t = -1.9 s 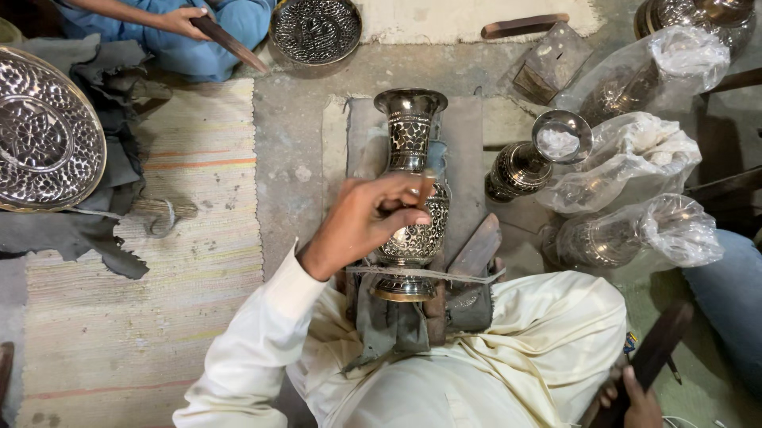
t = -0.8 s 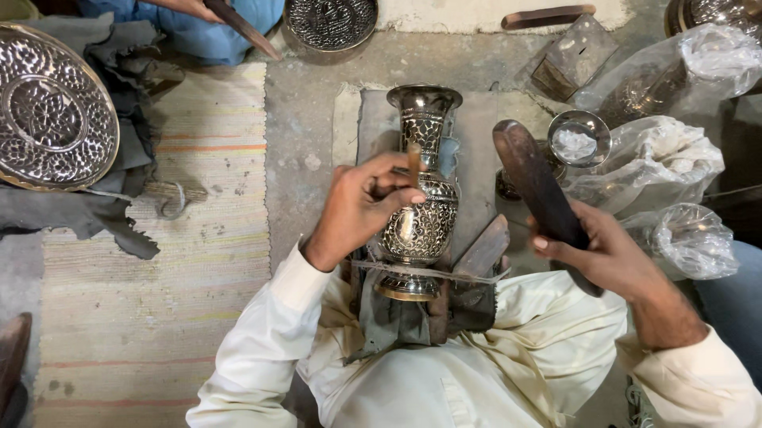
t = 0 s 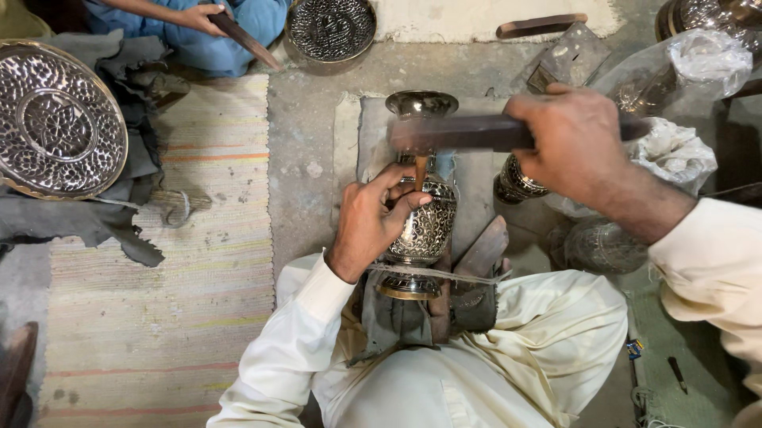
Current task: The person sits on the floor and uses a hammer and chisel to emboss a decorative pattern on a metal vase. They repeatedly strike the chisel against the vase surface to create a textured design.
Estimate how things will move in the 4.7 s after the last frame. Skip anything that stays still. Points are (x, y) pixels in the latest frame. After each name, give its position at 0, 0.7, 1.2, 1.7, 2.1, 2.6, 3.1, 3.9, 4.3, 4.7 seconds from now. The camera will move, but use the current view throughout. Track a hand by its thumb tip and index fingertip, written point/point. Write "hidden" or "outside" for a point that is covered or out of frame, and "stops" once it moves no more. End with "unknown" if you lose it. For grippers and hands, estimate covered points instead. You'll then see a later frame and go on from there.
dark wooden bar mallet: (519, 132) (527, 129) (548, 109) (539, 103) (529, 120) (539, 143) (554, 106) (554, 131) (563, 139) (513, 147)
right hand: (525, 142)/(517, 126) (525, 144)/(531, 121) (556, 142)/(554, 116) (556, 130)/(554, 110) (519, 155)/(532, 130) (547, 153)/(541, 135) (542, 146)/(553, 130) (560, 151)/(564, 127) (563, 150)/(559, 126) (514, 168)/(519, 136)

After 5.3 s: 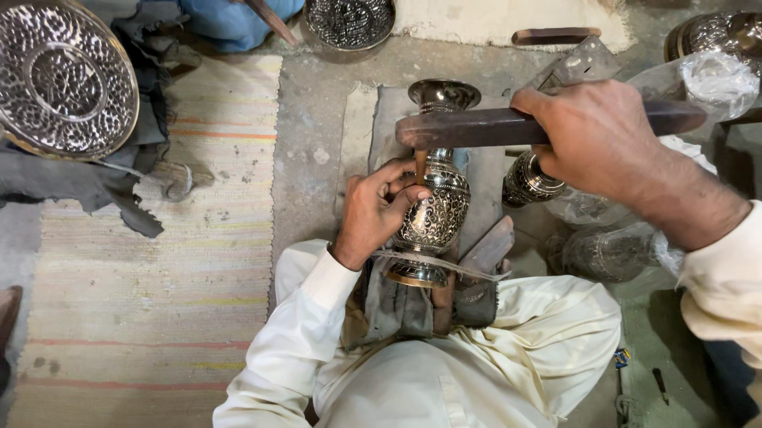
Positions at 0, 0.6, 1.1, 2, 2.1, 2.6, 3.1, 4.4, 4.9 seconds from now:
small wooden-handled chisel: (420, 172) (427, 174) (427, 175) (412, 176) (412, 176) (412, 177) (414, 177) (418, 173) (379, 135)
dark wooden bar mallet: (542, 124) (541, 119) (570, 134) (518, 127) (515, 113) (529, 122) (526, 116) (547, 121) (492, 176)
left hand: (427, 188)/(420, 161) (430, 191)/(424, 162) (429, 189)/(427, 162) (420, 192)/(415, 169) (419, 193)/(413, 171) (421, 193)/(414, 169) (422, 194)/(416, 169) (421, 189)/(415, 164) (389, 130)/(384, 118)
right hand: (547, 136)/(529, 105) (549, 145)/(548, 107) (567, 142)/(565, 114) (523, 150)/(522, 117) (528, 140)/(514, 107) (526, 130)/(507, 102) (524, 132)/(511, 98) (551, 126)/(528, 97) (463, 204)/(476, 180)

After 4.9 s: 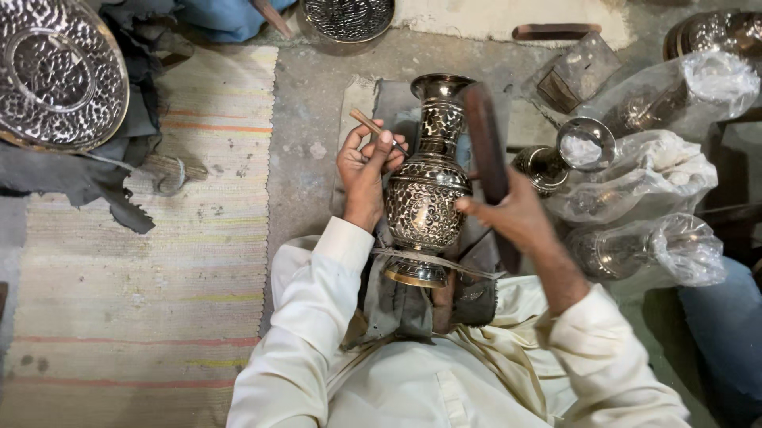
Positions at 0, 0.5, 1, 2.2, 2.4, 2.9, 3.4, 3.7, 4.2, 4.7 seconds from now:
small wooden-handled chisel: (377, 130) (388, 134) (416, 198) (418, 206) (417, 209) (425, 202) (424, 205) (421, 200) (391, 185) (411, 198)
dark wooden bar mallet: (492, 172) (481, 193) (508, 184) (541, 141) (551, 137) (547, 118) (574, 130) (565, 130) (594, 133) (520, 192)
left hand: (388, 125)/(383, 112) (398, 141)/(392, 127) (425, 212)/(416, 189) (435, 211)/(419, 196) (437, 211)/(421, 196) (438, 212)/(427, 188) (436, 210)/(428, 187) (432, 208)/(423, 182) (407, 193)/(396, 173) (415, 212)/(411, 181)
right hand: (462, 201)/(475, 176) (456, 210)/(457, 197) (492, 200)/(483, 184) (536, 154)/(533, 125) (538, 150)/(537, 126) (544, 152)/(545, 135) (554, 147)/(553, 126) (558, 140)/(560, 118) (570, 153)/(556, 130) (516, 222)/(522, 205)

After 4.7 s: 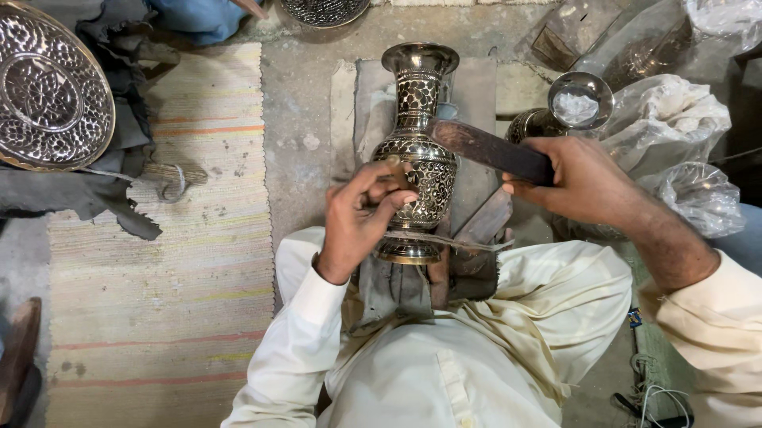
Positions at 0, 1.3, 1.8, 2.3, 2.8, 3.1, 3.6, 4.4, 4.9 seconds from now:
small wooden-handled chisel: (401, 178) (414, 174) (415, 177) (418, 178) (399, 177) (400, 186) (402, 189) stops
dark wooden bar mallet: (514, 159) (539, 110) (533, 98) (565, 111) (570, 123) (536, 128) (514, 88) (529, 98) (539, 89)
left hand: (407, 192)/(399, 161) (415, 188)/(409, 155) (406, 190)/(411, 154) (407, 191)/(412, 154) (411, 189)/(400, 162) (411, 196)/(395, 171) (416, 198)/(399, 181) stops
right hand: (513, 191)/(519, 173) (528, 121)/(534, 93) (540, 127)/(535, 101) (552, 127)/(547, 98) (567, 144)/(560, 114) (537, 139)/(531, 110) (515, 99)/(501, 76) (512, 110)/(487, 84) (531, 101)/(506, 75)

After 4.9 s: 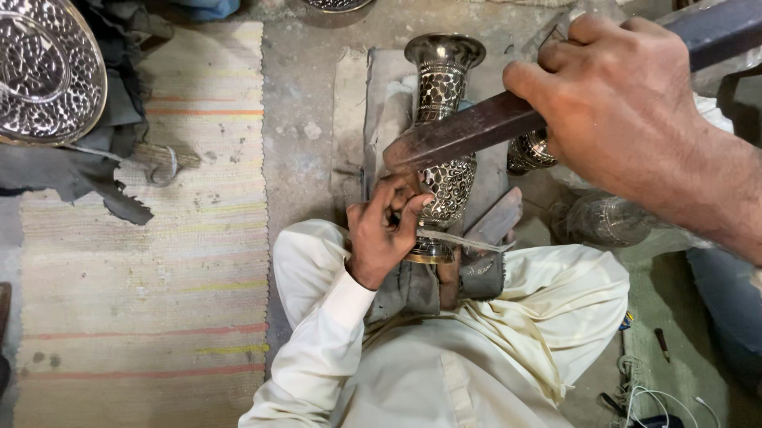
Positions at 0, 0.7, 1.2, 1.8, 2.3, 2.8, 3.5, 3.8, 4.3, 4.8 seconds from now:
small wooden-handled chisel: (413, 185) (455, 187) (463, 190) (465, 188) (464, 191) (386, 132) (376, 105) (389, 114) (405, 142) (404, 143)
dark wooden bar mallet: (566, 90) (557, 166) (586, 182) (625, 145) (597, 185) (554, 181) (486, 182) (486, 186) (524, 143) (584, 41)
left hand: (425, 195)/(409, 177) (449, 201)/(460, 167) (446, 203)/(466, 175) (450, 202)/(469, 173) (451, 203)/(471, 174) (400, 144)/(395, 123) (382, 107)/(377, 92) (404, 124)/(394, 97) (421, 156)/(403, 132) (419, 154)/(400, 134)
right hand: (556, 103)/(534, 74) (548, 196)/(554, 170) (583, 195)/(593, 170) (573, 189)/(584, 163) (598, 197)/(598, 170) (527, 219)/(539, 204) (455, 195)/(464, 186) (460, 192)/(462, 185) (509, 173)/(508, 146) (549, 52)/(511, 26)

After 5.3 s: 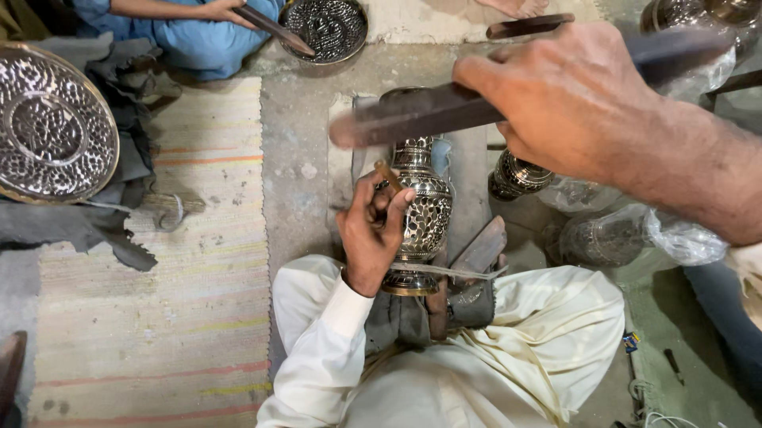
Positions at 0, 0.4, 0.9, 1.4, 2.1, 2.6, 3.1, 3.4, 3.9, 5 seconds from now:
small wooden-handled chisel: (392, 181) (393, 180) (380, 180) (415, 178) (413, 178) (417, 176) (416, 181) (415, 175) (436, 180) (436, 178)
dark wooden bar mallet: (524, 90) (522, 92) (573, 85) (511, 98) (520, 105) (509, 76) (541, 61) (549, 123) (551, 143) (544, 124)
left hand: (407, 188)/(389, 170) (409, 190)/(391, 170) (403, 187)/(384, 169) (425, 192)/(413, 165) (425, 190)/(410, 164) (428, 190)/(413, 161) (425, 195)/(413, 169) (427, 190)/(416, 162) (441, 197)/(434, 166) (440, 194)/(434, 163)
right hand: (514, 102)/(482, 79) (515, 99)/(487, 80) (535, 109)/(506, 89) (524, 130)/(516, 101) (508, 119)/(505, 86) (520, 123)/(515, 98) (532, 114)/(527, 81) (548, 144)/(538, 118) (542, 150)/(545, 129) (537, 148)/(547, 134)

